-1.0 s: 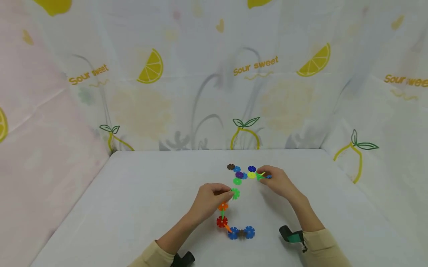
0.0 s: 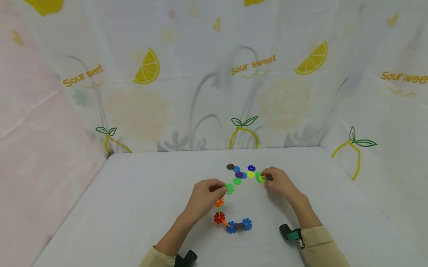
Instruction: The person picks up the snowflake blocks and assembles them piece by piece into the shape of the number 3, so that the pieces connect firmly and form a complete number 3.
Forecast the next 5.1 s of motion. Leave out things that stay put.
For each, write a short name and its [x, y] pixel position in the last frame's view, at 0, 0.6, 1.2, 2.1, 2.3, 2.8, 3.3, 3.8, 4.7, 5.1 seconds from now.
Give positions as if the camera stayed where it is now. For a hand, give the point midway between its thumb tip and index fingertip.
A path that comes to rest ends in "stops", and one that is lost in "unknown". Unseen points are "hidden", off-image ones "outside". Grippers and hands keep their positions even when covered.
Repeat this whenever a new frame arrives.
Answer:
yellow snowflake block: [263, 179] [267, 184] [265, 183] [249, 182] [245, 183] [237, 188] [236, 188] stops
left hand: [224, 189] [219, 189] [216, 187] [218, 188] [218, 188] stops
right hand: [260, 181] [264, 186] [263, 184] [249, 184] [244, 186] [237, 192] [235, 192] [233, 191] [234, 187] [244, 180]

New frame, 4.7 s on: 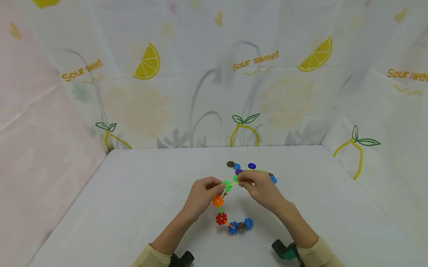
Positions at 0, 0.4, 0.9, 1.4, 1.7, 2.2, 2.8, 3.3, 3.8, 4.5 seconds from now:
blue snowflake block: [274, 179] [274, 179] [274, 179] [272, 179] [270, 183] [268, 185] [267, 190] [260, 191] [252, 182] [244, 183]
right hand: [234, 185] [244, 178] [260, 178] [268, 180] [268, 183] [266, 187] [264, 192] [256, 190] [246, 183] [239, 183]

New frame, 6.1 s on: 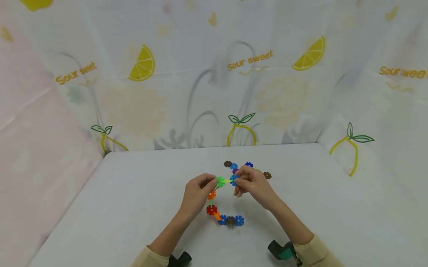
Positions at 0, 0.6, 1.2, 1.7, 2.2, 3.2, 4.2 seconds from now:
multicolored snowflake block assembly: [212, 197] [215, 163] [203, 170] [200, 168] [203, 166] [209, 169] [216, 174]
yellow snowflake block: [227, 181] [234, 166] [224, 173] [219, 178] [219, 182] [222, 187] [228, 194]
blue snowflake block: [234, 180] [239, 170] [231, 176] [224, 184] [221, 189] [223, 196] [228, 202]
left hand: [214, 180] [211, 175] [213, 173] [210, 175] [211, 176] [216, 180] [222, 188]
right hand: [231, 180] [238, 174] [228, 181] [221, 191] [219, 197] [252, 178] [263, 183]

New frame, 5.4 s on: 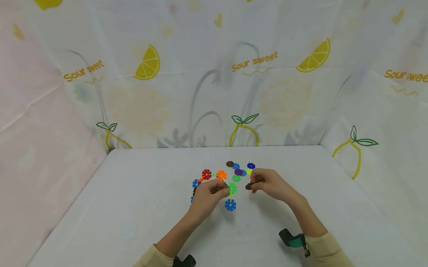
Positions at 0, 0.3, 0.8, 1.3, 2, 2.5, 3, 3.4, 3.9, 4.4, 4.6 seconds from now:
yellow snowflake block: [231, 197] [231, 197] [231, 199] [227, 199] [225, 198] [226, 195] stops
blue snowflake block: [230, 205] [230, 205] [230, 208] [224, 207] [222, 206] [223, 204] [222, 203] [221, 201] [222, 201] stops
brown snowflake block: [249, 186] [244, 185] [240, 186] [237, 187] [234, 186] [234, 184] stops
green snowflake block: [236, 178] [236, 178] [236, 178] [236, 178] [236, 178] [236, 178] [236, 178] [236, 178] [238, 182] [242, 190] [242, 192]
right hand: [249, 186] [244, 185] [238, 187] [235, 189] [232, 187] [239, 181] [241, 179] [237, 183] [237, 186] [238, 191] [239, 192]

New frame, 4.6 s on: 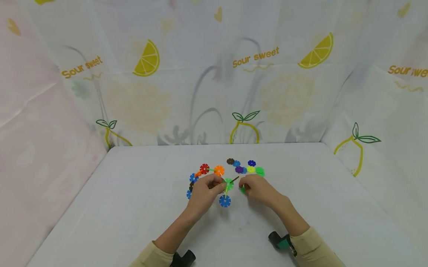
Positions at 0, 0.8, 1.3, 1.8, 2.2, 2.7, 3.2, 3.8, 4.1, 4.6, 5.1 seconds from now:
blue snowflake block: [225, 201] [224, 202] [225, 199] [226, 200] [227, 201] [229, 203] [228, 204] [225, 202] [224, 201] [225, 198] [235, 196]
green snowflake block: [243, 190] [245, 190] [248, 191] [249, 179] [249, 174] [248, 176] [245, 177] [243, 176] [240, 177] [242, 174] [241, 171]
right hand: [240, 190] [241, 191] [245, 192] [245, 180] [245, 174] [242, 175] [239, 176] [237, 175] [235, 176] [236, 173] [240, 172]

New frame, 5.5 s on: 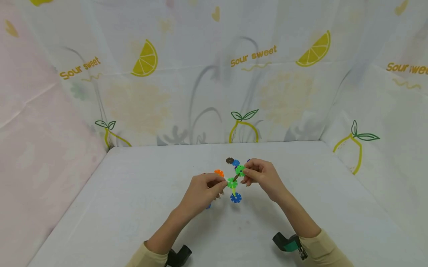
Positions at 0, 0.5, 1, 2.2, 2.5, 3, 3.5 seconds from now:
multicolored snowflake block assembly: [219, 174] [216, 187] [219, 201] stops
yellow snowflake block: [234, 191] [230, 200] [228, 207] stops
blue snowflake block: [235, 198] [232, 207] [231, 214] [232, 216] stops
brown snowflake block: [236, 177] [231, 185] [227, 192] [225, 195] stops
green snowflake block: [240, 171] [235, 178] [230, 183] [227, 187] stops
left hand: [223, 185] [217, 177] [222, 188] stops
right hand: [239, 172] [234, 178] [229, 184] [247, 168] [254, 168] [255, 174] [254, 179]

